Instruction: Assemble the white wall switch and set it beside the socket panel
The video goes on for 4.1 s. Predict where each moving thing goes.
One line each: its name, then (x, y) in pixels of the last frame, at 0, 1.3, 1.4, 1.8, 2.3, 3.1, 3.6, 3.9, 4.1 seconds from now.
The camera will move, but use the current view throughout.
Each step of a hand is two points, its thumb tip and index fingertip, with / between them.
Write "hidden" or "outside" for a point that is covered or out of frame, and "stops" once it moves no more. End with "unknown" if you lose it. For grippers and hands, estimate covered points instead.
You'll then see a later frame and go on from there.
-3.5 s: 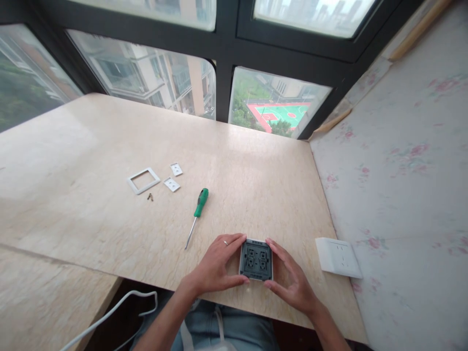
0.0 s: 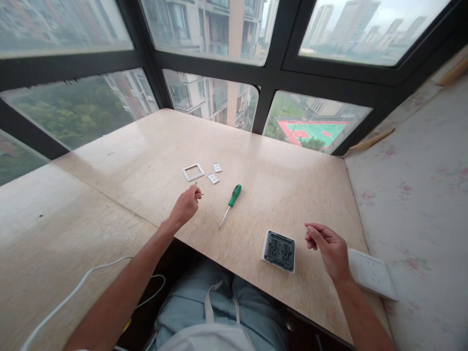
small brass screw: hidden (271, 232) (271, 231) (268, 230) (271, 245) (271, 245) (271, 243) (275, 235) (277, 238)
left hand: (196, 195)/(201, 197) (268, 232)/(271, 231) (267, 232)/(271, 232) (264, 232)/(267, 231) (261, 244)/(269, 248) (260, 246)/(271, 247) (260, 244)/(271, 244) (270, 237)/(273, 234) (271, 238)/(277, 237)
right hand: (309, 228)/(306, 226) (288, 269)/(288, 243) stops

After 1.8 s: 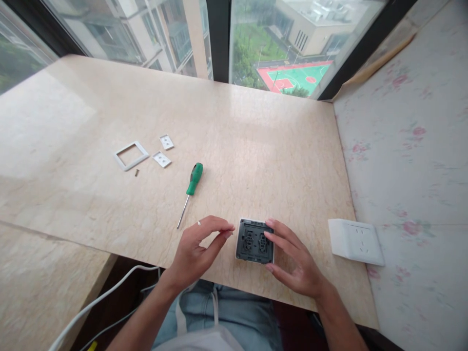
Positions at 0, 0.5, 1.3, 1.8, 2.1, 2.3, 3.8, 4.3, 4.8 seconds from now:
small brass screw: (234, 230) (239, 248) (240, 247) (239, 245) (243, 235) (247, 237) hidden hidden hidden
left hand: (228, 232)/(233, 231) (227, 248)/(238, 251) (227, 248)/(241, 250) (227, 246)/(239, 246) (238, 236)/(241, 234) (241, 235)/(248, 235) (238, 239)/(253, 228) (236, 239)/(246, 230) (239, 246)/(246, 240)

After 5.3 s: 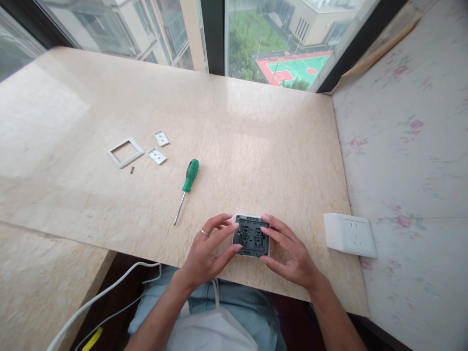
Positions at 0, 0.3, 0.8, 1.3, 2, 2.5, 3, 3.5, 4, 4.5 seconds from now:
small brass screw: (132, 170) (132, 170) (132, 170) (132, 170) (132, 170) (134, 174) (140, 181) (150, 193) (258, 226) (265, 236)
square switch base with dark mechanism: (252, 237) (250, 237) (250, 238) (253, 241) (233, 250) (233, 251) (238, 248) (248, 244) (251, 238) (251, 235)
left hand: (235, 245)/(239, 227) (247, 271)/(243, 216) (248, 258)/(249, 216) (250, 262)/(249, 218) (248, 261)/(252, 231) (248, 261)/(251, 228) (248, 261)/(252, 232) (253, 262)/(250, 227) (249, 256)/(250, 217) (247, 252)/(248, 216)
right hand: (263, 255)/(261, 230) (263, 255)/(261, 230) (262, 255)/(261, 230) (277, 232)/(271, 214) (132, 169)/(134, 174) (133, 171)/(140, 175) (141, 179)/(140, 179) (145, 196)/(155, 192) (259, 229)/(261, 220) (270, 238)/(262, 234)

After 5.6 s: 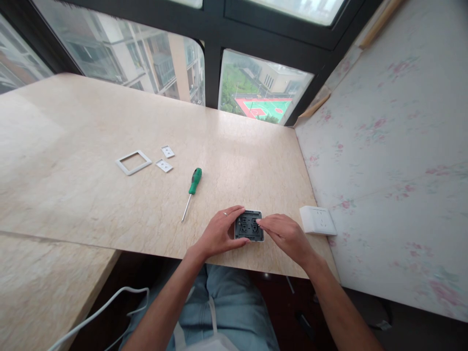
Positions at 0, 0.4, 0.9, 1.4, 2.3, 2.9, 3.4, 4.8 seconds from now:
green-handled screwdriver: (193, 188) (193, 188) (193, 188) (193, 188) (193, 188) (193, 188) (191, 189) (268, 208)
square switch base with dark mechanism: (249, 225) (249, 225) (249, 226) (249, 226) (249, 226) (248, 228) (238, 232) (248, 226)
left hand: (248, 241)/(247, 210) (248, 241)/(247, 211) (249, 241)/(248, 211) (249, 241)/(248, 210) (249, 241)/(248, 211) (251, 245)/(248, 212) (249, 240)/(246, 225) (248, 242)/(247, 211)
right hand: (264, 226)/(255, 225) (263, 226)/(256, 224) (263, 225)/(255, 225) (263, 225)/(256, 224) (266, 228)/(259, 227) (203, 179)/(207, 177) (184, 179)/(191, 175) (266, 213)/(272, 196)

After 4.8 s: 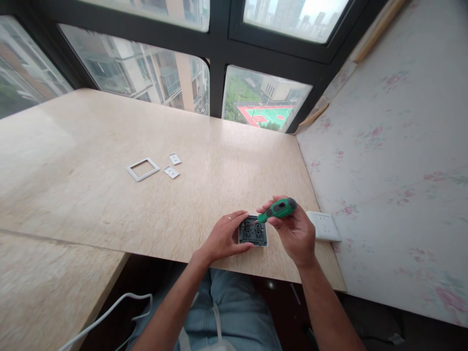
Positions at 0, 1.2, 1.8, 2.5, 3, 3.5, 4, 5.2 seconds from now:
green-handled screwdriver: (271, 213) (259, 212) (254, 208) (258, 214) (260, 212) (258, 212) (260, 211) (262, 212)
right hand: (270, 217)/(274, 201) (245, 216)/(263, 198) (259, 215)/(265, 189) (263, 213)/(257, 191) (251, 215)/(258, 206) (266, 213)/(257, 195) (267, 214)/(260, 190) (263, 209)/(261, 202)

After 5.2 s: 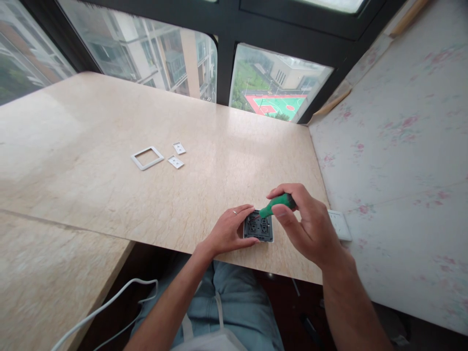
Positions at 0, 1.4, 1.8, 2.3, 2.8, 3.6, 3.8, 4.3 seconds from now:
green-handled screwdriver: (271, 209) (272, 202) (273, 204) (273, 208) (276, 205) (273, 210) (272, 209) (305, 208)
right hand: (274, 206)/(271, 198) (275, 203)/(266, 177) (276, 206)/(272, 190) (285, 208)/(267, 188) (271, 210)/(267, 188) (282, 212)/(267, 187) (272, 211)/(268, 192) (305, 207)/(321, 179)

